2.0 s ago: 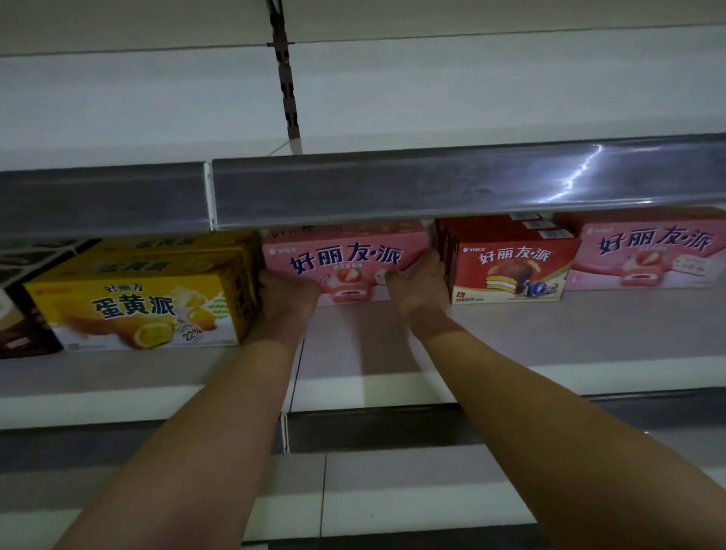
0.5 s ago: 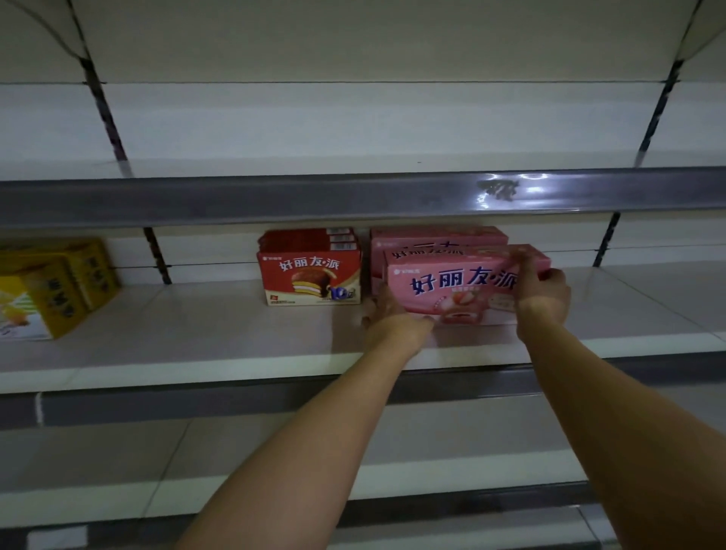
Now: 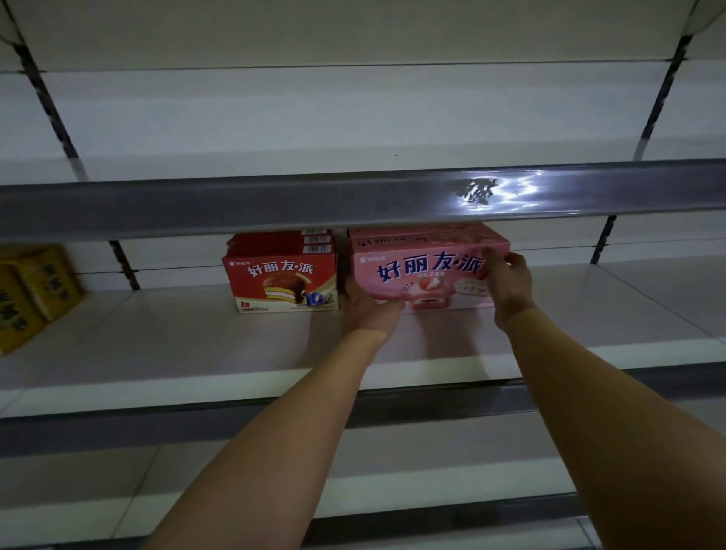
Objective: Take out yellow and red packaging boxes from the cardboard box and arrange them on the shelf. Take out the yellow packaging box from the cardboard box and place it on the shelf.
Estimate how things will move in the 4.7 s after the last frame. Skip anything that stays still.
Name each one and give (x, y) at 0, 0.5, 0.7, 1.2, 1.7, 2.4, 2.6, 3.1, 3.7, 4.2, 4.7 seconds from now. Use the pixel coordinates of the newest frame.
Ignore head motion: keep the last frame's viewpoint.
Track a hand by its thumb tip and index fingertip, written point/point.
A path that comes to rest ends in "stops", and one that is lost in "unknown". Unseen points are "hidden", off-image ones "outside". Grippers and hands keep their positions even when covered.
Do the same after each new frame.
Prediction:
left hand: (410, 297)/(364, 270) (364, 297)/(363, 299) (363, 302)/(365, 304) (416, 427)/(426, 421) unknown
right hand: (481, 249)/(488, 258) (459, 278)/(487, 274) (450, 291)/(481, 287) (493, 512)/(567, 510) unknown

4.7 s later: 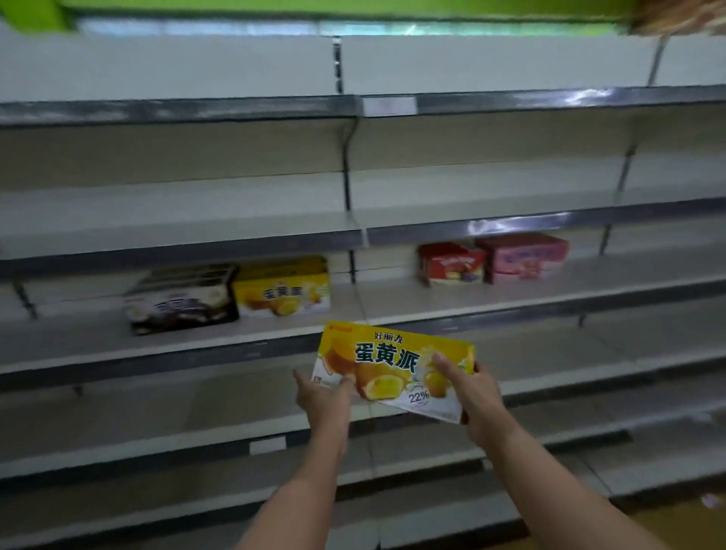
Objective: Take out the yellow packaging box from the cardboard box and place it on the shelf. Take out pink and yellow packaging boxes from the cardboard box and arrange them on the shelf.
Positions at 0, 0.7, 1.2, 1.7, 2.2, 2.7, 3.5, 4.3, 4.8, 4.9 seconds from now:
yellow egg pie box: (392, 370) (283, 325) (285, 306) (286, 307) (284, 302) stops
left hand: (350, 378)/(301, 368) (254, 343)/(228, 335) (255, 306)/(237, 305) (261, 308)/(242, 305) (264, 303)/(247, 305) (277, 321)/(269, 313) outside/(610, 517) outside outside outside
right hand: (431, 360)/(441, 361) (310, 329)/(336, 310) (310, 305)/(330, 293) (314, 292)/(328, 297) (309, 298)/(322, 292) (323, 323)/(344, 319) outside unknown

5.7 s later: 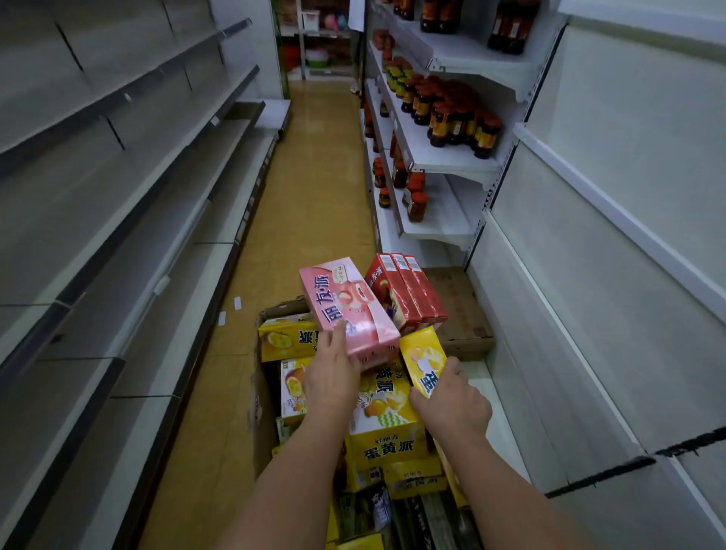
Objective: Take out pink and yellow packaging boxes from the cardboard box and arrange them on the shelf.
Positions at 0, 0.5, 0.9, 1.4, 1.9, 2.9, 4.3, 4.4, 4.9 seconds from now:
pink strawberry pie box: (348, 310) (349, 314) (336, 352) (208, 510) outside hidden hidden hidden hidden
yellow egg pie box: (440, 391) (438, 389) (459, 405) (374, 490) outside hidden hidden hidden hidden
left hand: (350, 349)/(340, 319) (355, 353)/(322, 358) (351, 385)/(327, 372) (232, 512)/(166, 528) outside unknown
right hand: (413, 383)/(450, 362) (413, 383)/(451, 357) (423, 383)/(467, 340) (311, 424)/(349, 322) outside/(55, 535) unknown

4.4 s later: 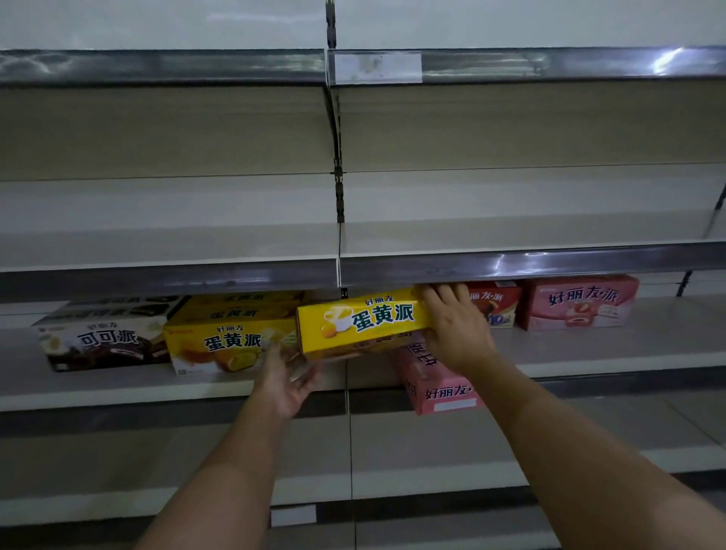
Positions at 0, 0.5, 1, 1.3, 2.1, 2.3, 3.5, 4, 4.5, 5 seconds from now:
pink strawberry pie box: (437, 379) (437, 379) (462, 364) (477, 359) (543, 345) (543, 345) (543, 345) (527, 349) (529, 345) (561, 346)
yellow egg pie box: (369, 322) (373, 341) (363, 333) (374, 329) (388, 337) (389, 325) (367, 302) stops
left hand: (295, 344)/(308, 344) (335, 354)/(310, 339) (330, 338)/(332, 336) (343, 332)/(348, 334) (354, 338)/(338, 339) (348, 324)/(331, 326) (351, 307)/(334, 304) (453, 342)/(442, 333) (514, 370)/(479, 324) (533, 360)/(510, 338)
right hand: (423, 339)/(421, 291) (414, 317)/(449, 283) (493, 356)/(532, 384) (521, 323)/(546, 326) (435, 330)/(451, 316) (417, 320)/(445, 307) (393, 304)/(406, 299) (539, 308)/(555, 301) (605, 338)/(598, 350) (642, 327)/(633, 335)

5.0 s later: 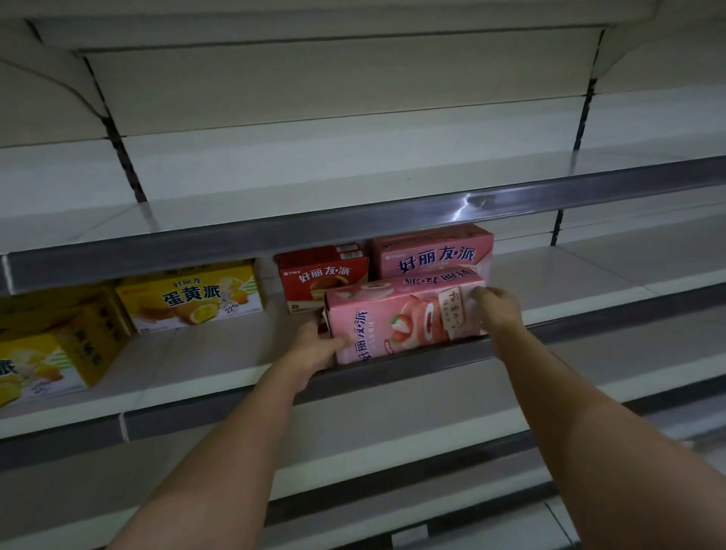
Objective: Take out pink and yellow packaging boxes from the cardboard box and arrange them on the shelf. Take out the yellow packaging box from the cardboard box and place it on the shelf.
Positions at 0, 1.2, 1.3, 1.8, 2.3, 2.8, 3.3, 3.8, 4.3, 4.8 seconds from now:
pink strawberry pie box: (406, 318) (440, 346) (458, 312) (456, 295) (450, 280) (445, 277) (437, 279) stops
left hand: (356, 341)/(341, 318) (413, 296)/(418, 309) (370, 277)/(409, 303) (425, 328)/(408, 313) (408, 305)/(389, 290) (391, 308)/(387, 298) (398, 295)/(394, 293) (528, 414)/(524, 405) outside unknown
right hand: (473, 288)/(467, 298) (453, 303)/(434, 318) (483, 286)/(458, 294) (496, 291)/(513, 288) (480, 284)/(498, 276) (479, 275)/(482, 276) (496, 298)/(508, 299) (662, 489)/(687, 496) unknown

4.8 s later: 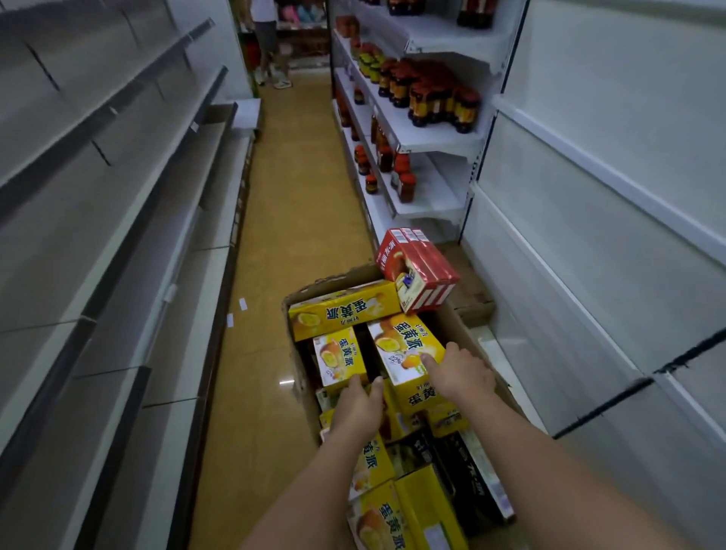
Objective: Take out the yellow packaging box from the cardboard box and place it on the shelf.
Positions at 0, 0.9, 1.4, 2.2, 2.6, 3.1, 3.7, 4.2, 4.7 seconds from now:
yellow egg pie box: (413, 357) (416, 372) (400, 362) (168, 423) outside outside hidden hidden hidden
left hand: (378, 373)/(360, 370) (425, 365)/(437, 384) (435, 377)/(435, 390) outside unknown
right hand: (423, 349)/(449, 348) (436, 353)/(449, 372) (445, 354)/(448, 378) (183, 466)/(249, 380) outside unknown

